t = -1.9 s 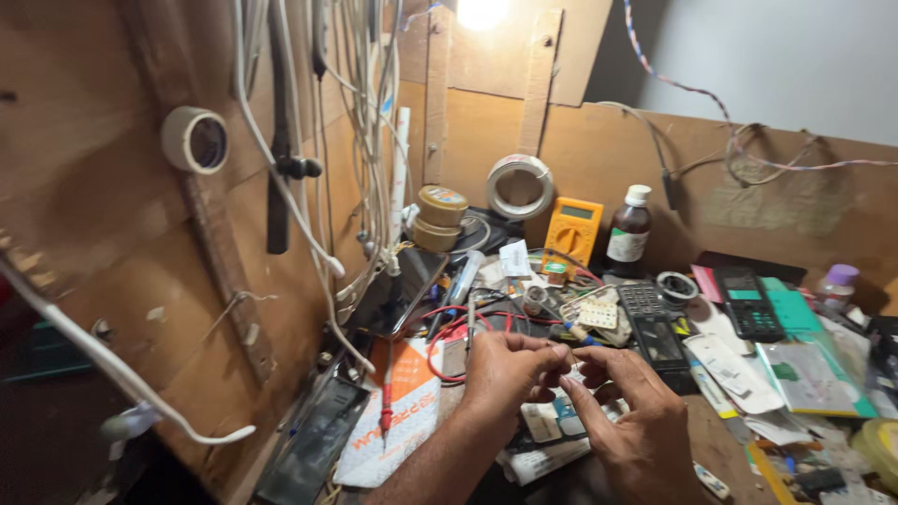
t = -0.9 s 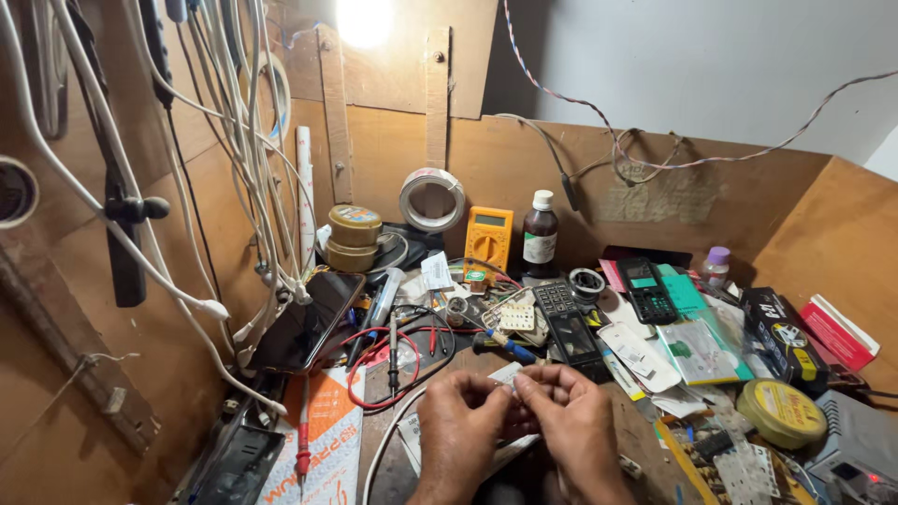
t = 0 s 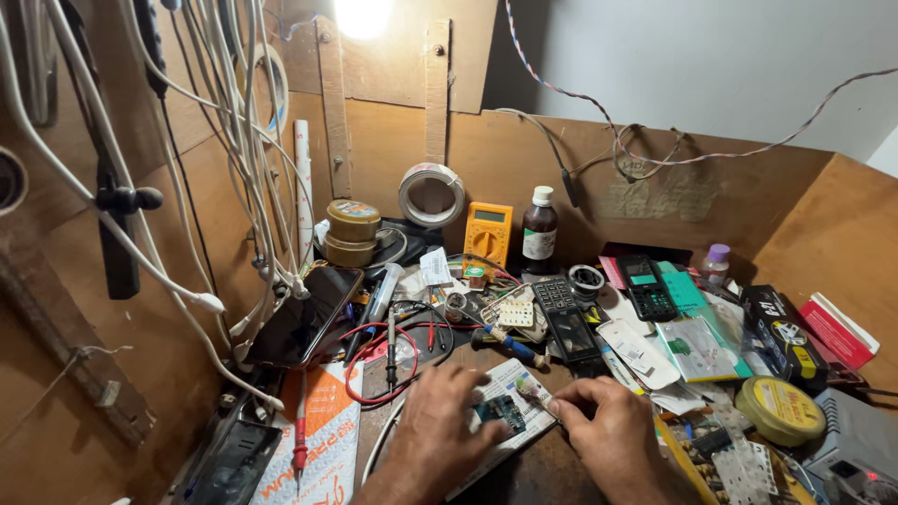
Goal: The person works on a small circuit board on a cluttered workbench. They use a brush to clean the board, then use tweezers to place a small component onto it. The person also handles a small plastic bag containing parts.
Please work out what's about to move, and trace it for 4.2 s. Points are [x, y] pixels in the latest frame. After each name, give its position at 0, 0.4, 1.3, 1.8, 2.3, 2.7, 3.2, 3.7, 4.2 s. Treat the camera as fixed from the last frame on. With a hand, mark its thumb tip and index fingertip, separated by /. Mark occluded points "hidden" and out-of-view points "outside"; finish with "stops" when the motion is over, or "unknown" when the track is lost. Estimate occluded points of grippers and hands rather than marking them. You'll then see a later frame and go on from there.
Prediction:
opened phone with circuit board: [494, 415] [485, 395] [476, 393] stops
tiny metal component: [544, 398] [531, 388] [502, 385] [500, 384] hidden hidden hidden hidden hidden
left hand: [504, 425]/[485, 381] [494, 418]/[468, 359] [493, 410]/[457, 352] [493, 412]/[457, 352] [493, 411]/[458, 355] [490, 413]/[461, 361] [490, 413]/[463, 366] stops
right hand: [551, 399]/[562, 394] [544, 391]/[549, 385] [511, 384]/[512, 377] [507, 385]/[508, 378] stops

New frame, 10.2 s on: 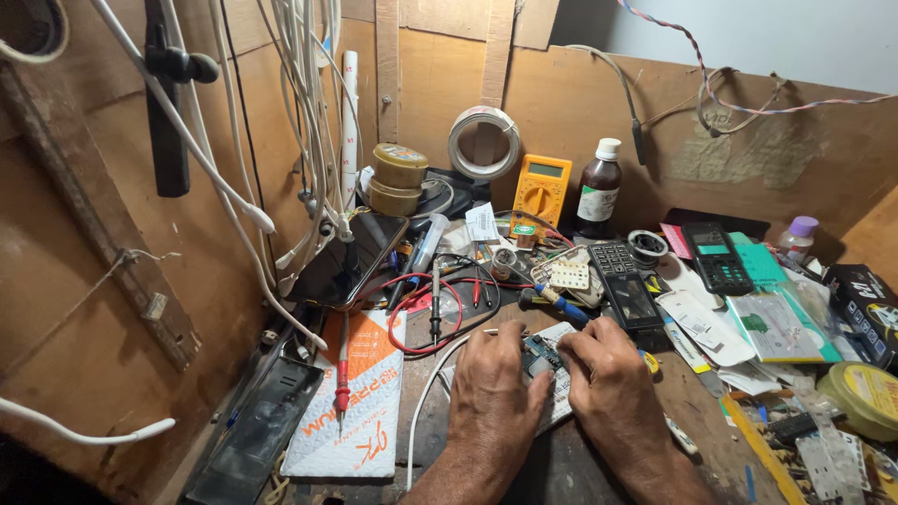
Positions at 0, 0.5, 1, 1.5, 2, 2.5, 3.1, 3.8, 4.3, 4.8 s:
opened phone with circuit board: [537, 356] [538, 356] [539, 357] [538, 356] [537, 357] [537, 358] [537, 358] [559, 375] stops
left hand: [546, 376]/[518, 334] [546, 379]/[518, 335] [547, 378]/[518, 337] [546, 378]/[518, 336] [545, 377]/[519, 337] [546, 379]/[517, 339] [545, 378]/[517, 330] [553, 334]/[549, 327] [566, 325]/[570, 335] [560, 323]/[566, 340]
right hand: [563, 354]/[563, 345] [562, 356]/[562, 348] [566, 357]/[564, 350] [563, 353]/[561, 345] [567, 355]/[565, 346] [561, 358]/[562, 349] [565, 355]/[563, 351] [594, 340]/[584, 337] [589, 345]/[577, 343] [588, 349]/[579, 349]

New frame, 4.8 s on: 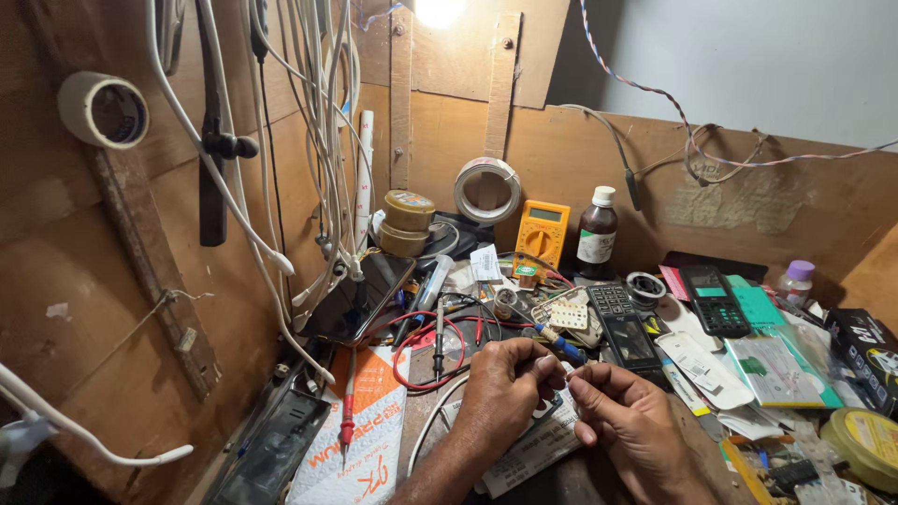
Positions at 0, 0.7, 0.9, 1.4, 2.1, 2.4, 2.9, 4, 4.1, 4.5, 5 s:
tiny metal component: [567, 372] [566, 370] [566, 367] [577, 382] [595, 405] [572, 404] [580, 395] [595, 408] [600, 413] [587, 410] hidden
slim metal file: hidden hidden hidden hidden hidden hidden hidden hidden [243, 405] [279, 395] [634, 379]
left hand: [552, 358]/[558, 375] [560, 355]/[560, 367] [557, 347]/[561, 363] [528, 322]/[536, 323] [584, 416]/[583, 416] [566, 412]/[568, 413] [327, 456]/[339, 417] [251, 459]/[258, 446] [242, 456]/[249, 445] [237, 487]/[234, 473] [612, 457]/[598, 453]
right hand: [580, 384]/[573, 384] [579, 379]/[568, 378] [580, 376]/[570, 380] [677, 349]/[662, 352] [607, 406]/[604, 403] [582, 407]/[583, 409] [586, 410]/[596, 410] [598, 415]/[611, 424] [600, 421]/[610, 428] [589, 414]/[605, 409] [606, 401]/[582, 418]

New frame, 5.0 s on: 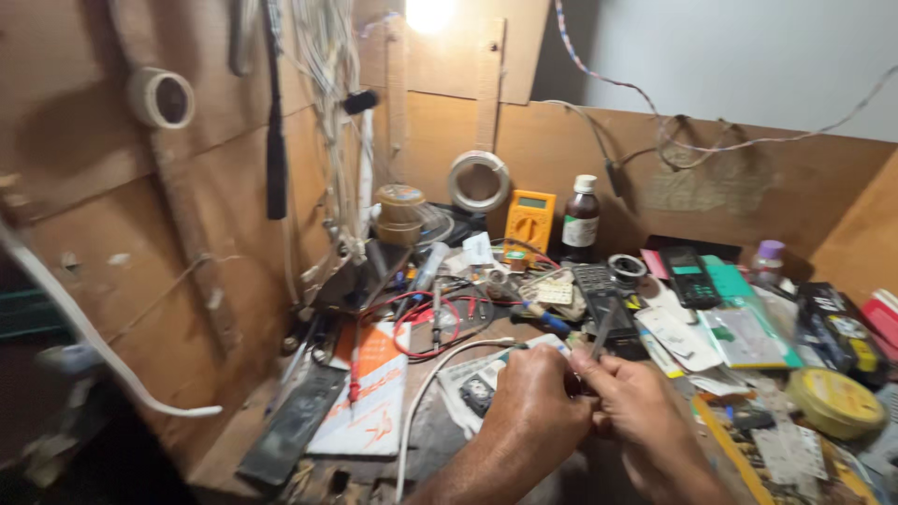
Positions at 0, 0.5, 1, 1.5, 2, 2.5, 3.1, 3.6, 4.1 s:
opened phone with circuit board: [481, 390] [485, 383] [481, 353] stops
folded newspaper: [477, 387] [503, 373] [490, 365] stops
slim metal file: [603, 331] [622, 354] [624, 358] [610, 390] [601, 381] [610, 380] [595, 378] [618, 376] [658, 397]
left hand: [581, 396]/[571, 394] [551, 373]/[548, 367] [549, 398]/[555, 379] [561, 378]/[558, 366] [567, 363]/[561, 355] [564, 367]/[558, 356] [569, 364]/[562, 359] [565, 373]/[562, 364] [565, 373]/[554, 364]
right hand: [580, 353]/[560, 370] [623, 386]/[647, 376] [620, 381]/[651, 382] [631, 405]/[638, 395] [629, 412]/[621, 386] [630, 409]/[616, 377] [623, 411]/[613, 386] [641, 412]/[630, 385] [679, 405]/[644, 371]

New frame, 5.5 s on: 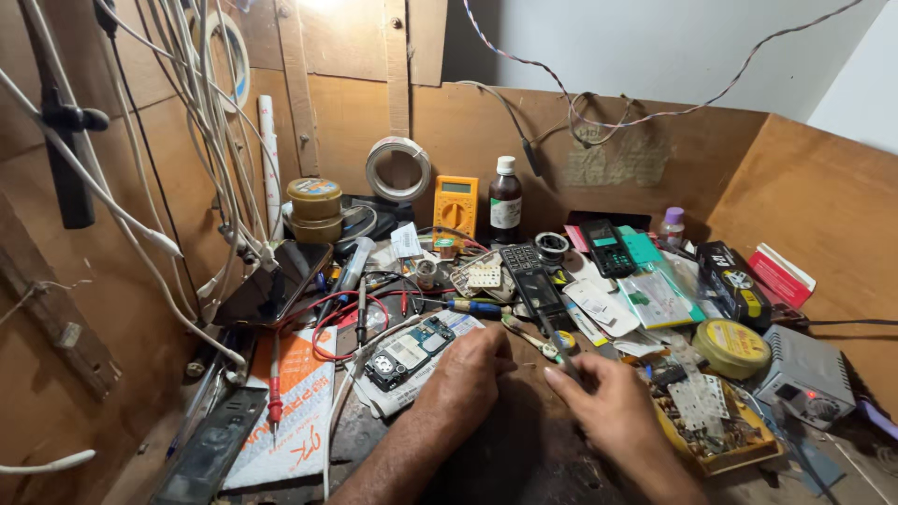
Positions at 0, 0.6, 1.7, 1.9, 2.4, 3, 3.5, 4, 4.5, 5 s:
tiny metal component: [511, 363] [499, 336] [500, 336] [502, 342] [507, 338] [498, 334] stops
slim metal file: [561, 353] [557, 356] [525, 350] [538, 350] [525, 354] [521, 354] [532, 344] [536, 351] [525, 351] [519, 353]
left hand: [498, 365]/[502, 359] [494, 349]/[493, 346] [498, 352]/[493, 359] [494, 355]/[493, 353] [494, 354]/[494, 362] [489, 345]/[487, 348] [491, 350]/[487, 351] [494, 352]/[490, 349] [497, 349]/[493, 346] [498, 345]/[492, 343]
right hand: [550, 371]/[557, 378] [572, 379]/[576, 359] [549, 382]/[538, 352] [552, 370]/[548, 350] [547, 384]/[536, 353] [540, 388]/[531, 359] [555, 370]/[548, 348] [557, 379]/[546, 353] [554, 383]/[545, 355] [553, 388]/[540, 357]

